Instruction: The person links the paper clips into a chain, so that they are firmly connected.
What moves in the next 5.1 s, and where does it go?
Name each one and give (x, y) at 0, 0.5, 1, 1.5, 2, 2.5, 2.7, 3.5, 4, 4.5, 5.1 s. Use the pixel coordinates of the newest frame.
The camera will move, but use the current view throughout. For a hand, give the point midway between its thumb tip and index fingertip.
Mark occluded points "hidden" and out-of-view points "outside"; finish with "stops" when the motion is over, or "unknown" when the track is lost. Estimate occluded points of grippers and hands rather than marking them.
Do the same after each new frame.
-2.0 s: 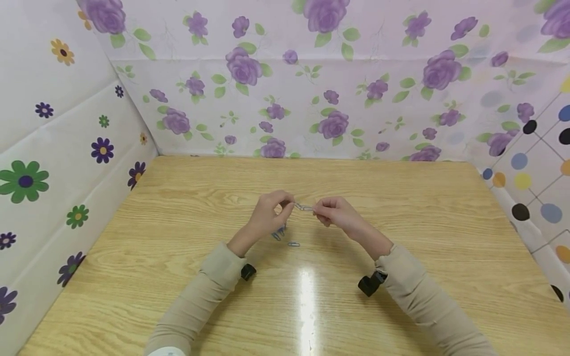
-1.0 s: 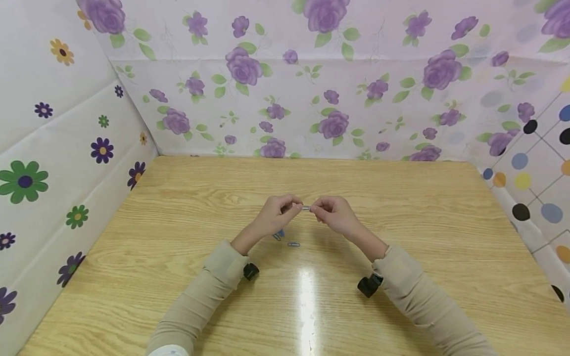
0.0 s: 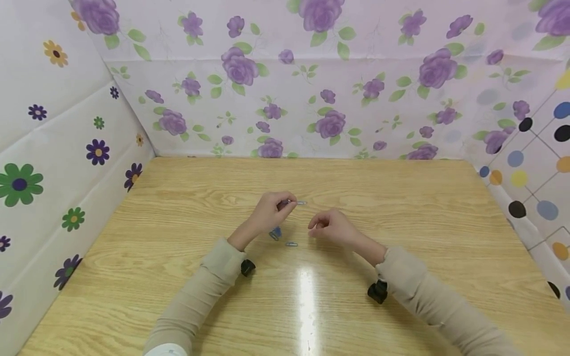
single blue paper clip: (291, 244) (291, 244) (292, 244) (292, 248) (296, 246) (302, 233) (312, 222) (307, 199) (305, 203) (306, 203) (309, 208)
right hand: (305, 229) (295, 241) (290, 242) (291, 248) (294, 246) (299, 231) (304, 222) (308, 197) (305, 199) (307, 200) (307, 204)

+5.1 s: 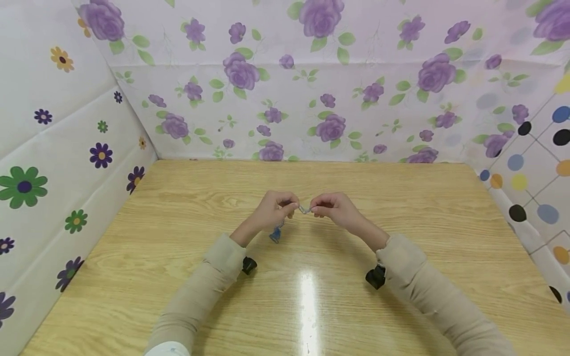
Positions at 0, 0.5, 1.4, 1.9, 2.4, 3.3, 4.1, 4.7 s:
blue paper clip chain: (280, 226) (279, 227) (277, 222) (263, 214) (262, 212) (262, 211) (267, 217) (282, 226)
left hand: (296, 205) (296, 204) (282, 190) (259, 177) (256, 174) (259, 178) (265, 183) (272, 188)
right hand: (308, 207) (310, 204) (304, 211) (287, 229) (271, 235) (267, 240) (275, 227) (296, 217)

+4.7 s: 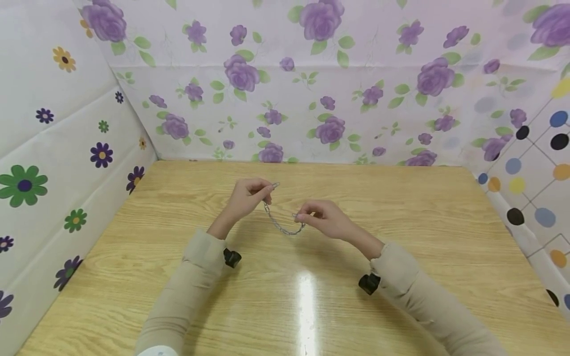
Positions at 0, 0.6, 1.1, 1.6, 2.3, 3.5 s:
blue paper clip chain: (281, 226) (300, 236) (307, 237) (310, 237) (311, 235) (323, 244)
left hand: (271, 189) (285, 200) (294, 206) (302, 211) (301, 218) (309, 223)
right hand: (295, 218) (313, 214) (315, 212) (312, 213) (317, 209) (327, 222)

